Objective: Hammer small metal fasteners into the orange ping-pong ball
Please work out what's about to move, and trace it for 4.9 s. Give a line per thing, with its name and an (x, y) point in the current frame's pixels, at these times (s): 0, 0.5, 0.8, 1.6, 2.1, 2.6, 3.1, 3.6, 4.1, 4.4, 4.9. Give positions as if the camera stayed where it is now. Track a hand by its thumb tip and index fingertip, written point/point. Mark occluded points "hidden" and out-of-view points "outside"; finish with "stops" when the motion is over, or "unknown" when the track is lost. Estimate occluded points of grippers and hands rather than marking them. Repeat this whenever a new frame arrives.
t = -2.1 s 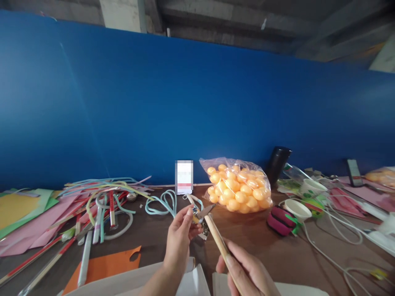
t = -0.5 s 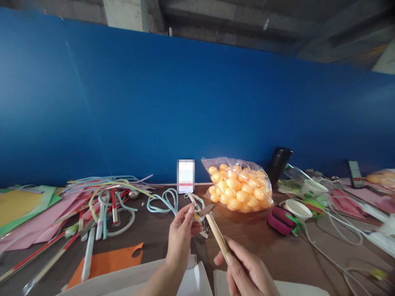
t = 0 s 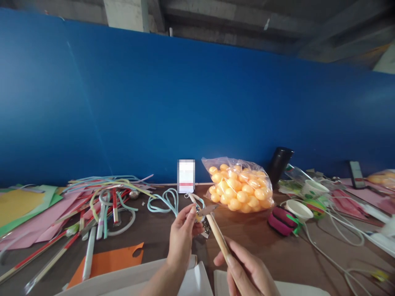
right hand: (227, 251)/(214, 240) (227, 251)/(216, 238) (227, 252)/(214, 240) (228, 253)/(214, 238) (232, 251)/(219, 236) (225, 258)/(213, 243) (225, 256)/(214, 241) (230, 252)/(219, 238) stops

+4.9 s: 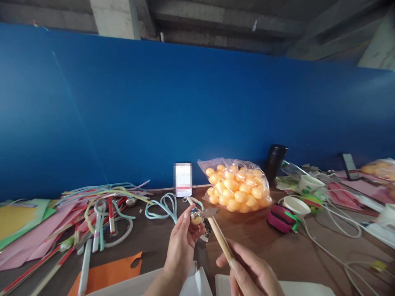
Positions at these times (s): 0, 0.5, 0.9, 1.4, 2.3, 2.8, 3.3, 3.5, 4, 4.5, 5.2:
left hand: (190, 213)/(194, 205) (193, 214)/(196, 207) (193, 214)/(196, 211) (191, 213)/(194, 212) (191, 214)/(193, 214) (190, 213)/(192, 214) (192, 213)/(194, 213) (192, 213)/(194, 213) stops

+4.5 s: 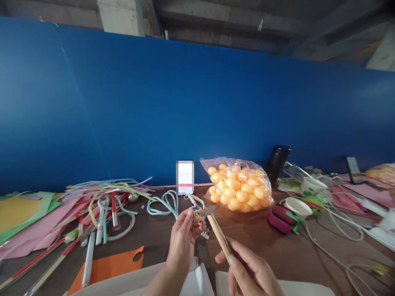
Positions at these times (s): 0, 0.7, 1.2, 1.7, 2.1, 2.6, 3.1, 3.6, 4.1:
small wooden-handled hammer: (222, 242) (221, 242) (226, 241) (223, 241) (222, 242) (222, 241) (239, 226) (243, 243) (248, 261)
right hand: (229, 252)/(218, 238) (229, 253)/(219, 238) (233, 253)/(222, 238) (230, 254)/(220, 237) (229, 256)/(218, 238) (229, 254)/(218, 239) (244, 235)/(238, 223) (250, 252)/(241, 241) (214, 225)/(215, 225)

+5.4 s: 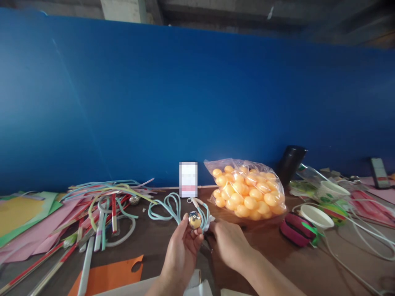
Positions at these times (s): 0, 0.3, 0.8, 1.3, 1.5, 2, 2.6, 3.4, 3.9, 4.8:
small metal thumbtack: hidden hidden (208, 219) (207, 214) (205, 215) (202, 214) hidden hidden hidden (200, 223)
right hand: (210, 233)/(206, 230) (210, 232)/(205, 231) (209, 218)/(210, 223) (208, 212)/(208, 219) (207, 212)/(209, 218) (205, 211)/(206, 218) (206, 231)/(204, 236) (209, 277)/(200, 278) (213, 260)/(209, 266) (205, 221)/(208, 225)

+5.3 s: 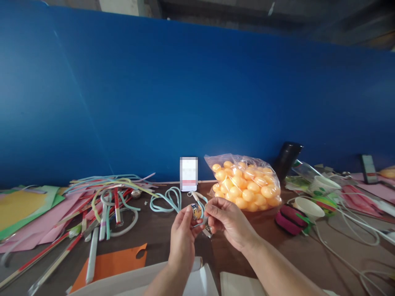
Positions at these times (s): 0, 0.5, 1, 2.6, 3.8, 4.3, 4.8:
small metal thumbtack: (204, 207) (198, 210) stops
right hand: (206, 204)/(208, 211) (201, 211)/(200, 212) (202, 212)/(203, 213) (201, 212)/(203, 215) stops

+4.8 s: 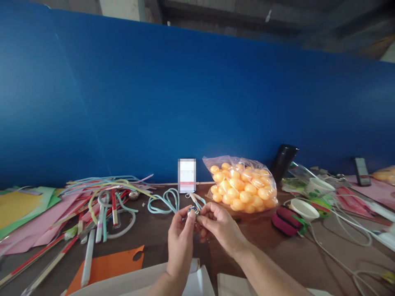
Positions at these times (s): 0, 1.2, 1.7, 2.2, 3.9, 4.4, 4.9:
small wooden-handled hammer: hidden (239, 239) (239, 239) (239, 239) hidden (227, 230) (222, 237)
left hand: (194, 212)/(194, 209) (195, 211)/(196, 209) (195, 210)/(197, 210) (196, 211)/(196, 209) (187, 208)/(187, 201) (191, 209)/(191, 200) (195, 210)/(195, 202)

